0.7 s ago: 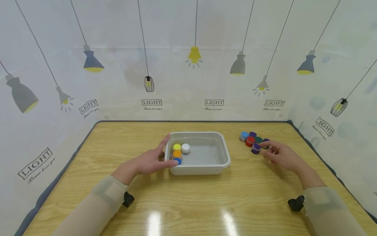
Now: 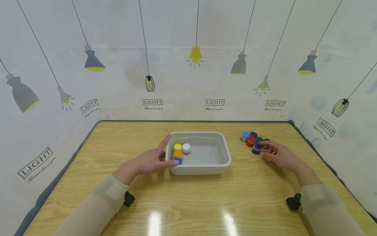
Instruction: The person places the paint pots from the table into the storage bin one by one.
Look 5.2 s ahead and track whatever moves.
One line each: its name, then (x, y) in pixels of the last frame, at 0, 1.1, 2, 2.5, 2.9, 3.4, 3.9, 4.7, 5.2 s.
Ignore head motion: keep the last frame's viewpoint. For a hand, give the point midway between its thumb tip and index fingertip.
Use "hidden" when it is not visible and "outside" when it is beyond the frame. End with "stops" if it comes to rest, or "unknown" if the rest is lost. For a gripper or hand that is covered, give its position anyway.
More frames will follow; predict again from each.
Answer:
purple paint pot: (257, 149) (251, 146) (224, 140) (206, 143) (197, 146) (189, 147) (188, 147) (186, 155) (186, 156)
right hand: (256, 147) (248, 145) (222, 140) (205, 143) (197, 145) (189, 145) (188, 146) (188, 152) (188, 152)

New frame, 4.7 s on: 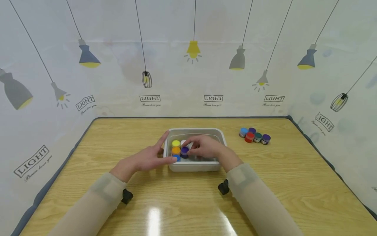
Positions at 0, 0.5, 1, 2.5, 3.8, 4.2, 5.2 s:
purple paint pot: (266, 139) (266, 139) (266, 139) (266, 139) (266, 139) (264, 139) (256, 140)
right hand: (186, 149) (186, 149) (185, 149) (230, 139) (263, 135) (262, 137) (256, 139)

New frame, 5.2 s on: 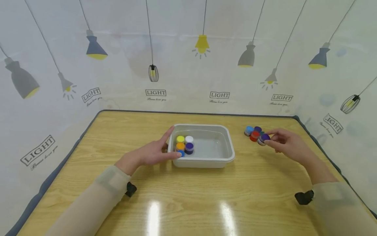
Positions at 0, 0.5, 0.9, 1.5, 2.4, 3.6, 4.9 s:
purple paint pot: (264, 139) (237, 137) (218, 138) (198, 142) (190, 153) stops
right hand: (262, 138) (236, 135) (218, 137) (199, 142) (190, 152) (191, 144) (258, 142)

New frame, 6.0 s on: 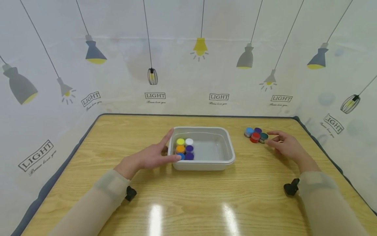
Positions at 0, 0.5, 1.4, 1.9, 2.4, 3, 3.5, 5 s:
dark green paint pot: (263, 138) (263, 138) (261, 139) (236, 139) (213, 138) (199, 134) (199, 138) (197, 144)
right hand: (262, 136) (260, 136) (258, 138) (236, 138) (213, 138) (199, 134) (199, 138) (199, 141)

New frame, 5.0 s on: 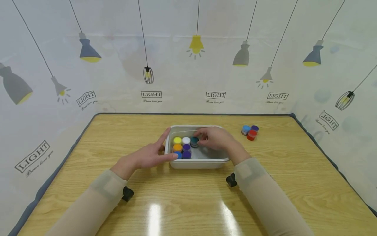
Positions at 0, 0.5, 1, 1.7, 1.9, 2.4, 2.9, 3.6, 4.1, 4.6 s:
red paint pot: (252, 135) (252, 135) (252, 135) (252, 135) (252, 135) (251, 135) (252, 136) (251, 140) (249, 138) (229, 134)
right hand: (196, 140) (197, 134) (226, 130) (255, 136) (254, 135) (251, 133) (250, 134) (248, 138) (247, 137) (228, 134)

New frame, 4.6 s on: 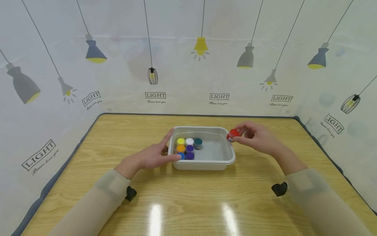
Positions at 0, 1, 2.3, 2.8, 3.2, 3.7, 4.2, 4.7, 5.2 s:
red paint pot: (233, 136) (201, 141) (199, 151) stops
right hand: (232, 136) (201, 140) (201, 148) (200, 147) (200, 144) (216, 130) (239, 134) (257, 136) (261, 133)

